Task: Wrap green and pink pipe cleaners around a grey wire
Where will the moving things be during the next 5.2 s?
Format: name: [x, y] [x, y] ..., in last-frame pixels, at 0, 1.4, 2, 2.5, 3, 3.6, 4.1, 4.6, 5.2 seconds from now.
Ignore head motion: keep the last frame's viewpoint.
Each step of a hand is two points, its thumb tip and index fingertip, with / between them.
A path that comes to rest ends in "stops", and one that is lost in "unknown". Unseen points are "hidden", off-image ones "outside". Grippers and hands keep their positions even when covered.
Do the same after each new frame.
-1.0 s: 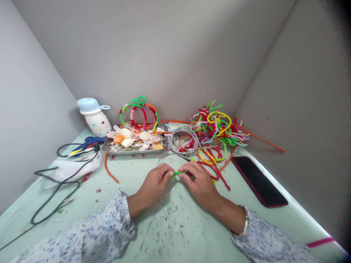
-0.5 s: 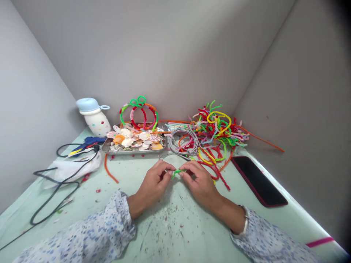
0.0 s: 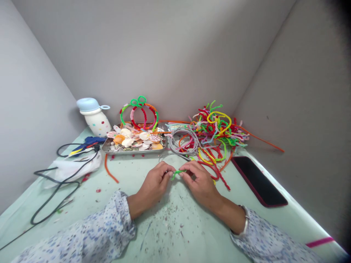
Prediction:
green pipe cleaner: [177, 172] [178, 173] [177, 173] [177, 173] [177, 173] [177, 173] [177, 173] [176, 165] [175, 164]
left hand: [173, 172]/[177, 175] [171, 174]/[177, 172] [172, 174]/[176, 174] [173, 174]/[176, 175] [176, 175]/[175, 176] [177, 175]/[174, 176] [176, 173]/[174, 177] [171, 165]/[168, 173] [168, 164]/[166, 170]
right hand: [182, 173]/[180, 172] [182, 174]/[178, 172] [183, 173]/[179, 172] [183, 174]/[179, 172] [183, 174]/[178, 173] [182, 174]/[178, 173] [182, 174]/[178, 173] [192, 164]/[191, 154] [195, 157]/[191, 156]

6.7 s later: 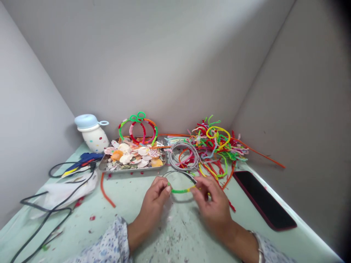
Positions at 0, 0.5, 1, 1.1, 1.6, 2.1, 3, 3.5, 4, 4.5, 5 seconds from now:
left hand: [170, 186]/[169, 194] [172, 186]/[172, 198] [174, 192]/[178, 193] [174, 192]/[179, 193] [176, 192]/[179, 191] [176, 193]/[179, 190] [177, 193]/[180, 190] [176, 194]/[179, 196] [177, 195]/[178, 200] [176, 195]/[178, 200] [172, 197]/[179, 198]
right hand: [193, 188]/[193, 179] [183, 197]/[178, 194] [186, 192]/[182, 191] [186, 193]/[181, 192] [186, 194]/[181, 193] [187, 194]/[182, 193] [187, 193]/[182, 193] [186, 195]/[180, 195] [186, 196]/[181, 198] [185, 195]/[181, 197] [186, 194]/[182, 195]

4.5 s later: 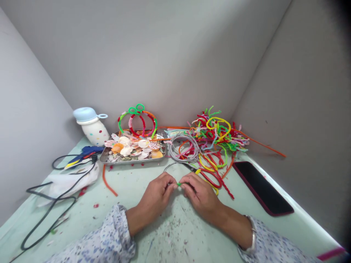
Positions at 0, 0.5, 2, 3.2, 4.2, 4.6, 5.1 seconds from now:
left hand: [175, 184]/[177, 189] [171, 186]/[179, 186] [177, 184]/[177, 186] [177, 184]/[174, 190] [175, 184]/[178, 181] [174, 184]/[179, 181] [174, 184]/[178, 186]

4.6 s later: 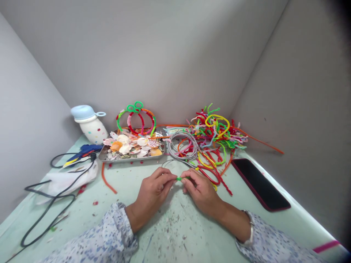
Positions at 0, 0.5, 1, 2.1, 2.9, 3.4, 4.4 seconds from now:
grey wire hoop with yellow wrapping: [176, 161] [176, 160] [176, 160] [177, 163] [178, 164] [177, 168] [176, 165]
green pipe cleaner: [179, 179] [178, 181] [178, 181] [177, 172] [178, 173] [176, 170] [180, 171]
left hand: [173, 181]/[178, 178] [173, 181]/[177, 183] [175, 180]/[177, 185] [169, 173]/[170, 176] [170, 174]/[170, 178] [168, 171]/[168, 176] [171, 172]/[172, 176]
right hand: [183, 179]/[181, 181] [184, 180]/[181, 183] [184, 180]/[181, 183] [193, 170]/[191, 157] [194, 167]/[195, 156] [193, 169]/[189, 161] [193, 167]/[188, 159]

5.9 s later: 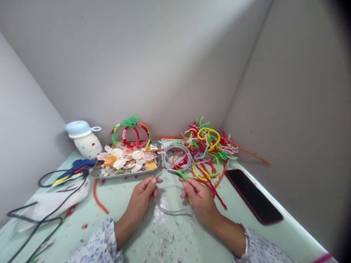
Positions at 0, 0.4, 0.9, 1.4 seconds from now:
right hand: [184, 182]/[179, 185] [184, 179]/[179, 183] [216, 152]/[216, 144] [212, 146]/[209, 143]

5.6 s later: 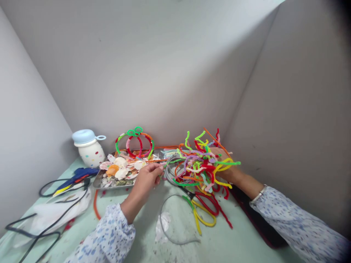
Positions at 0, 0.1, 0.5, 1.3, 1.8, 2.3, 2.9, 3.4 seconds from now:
tangled bunch of colourful pipe cleaners: [201, 165] [198, 168] [191, 175] [183, 176] stops
left hand: [165, 167]/[164, 170] [164, 167]/[162, 164] [170, 169]/[169, 168] [162, 159]/[161, 157] [158, 157]/[158, 154] [168, 163]/[164, 158] [170, 167]/[166, 161] [168, 166]/[163, 159]

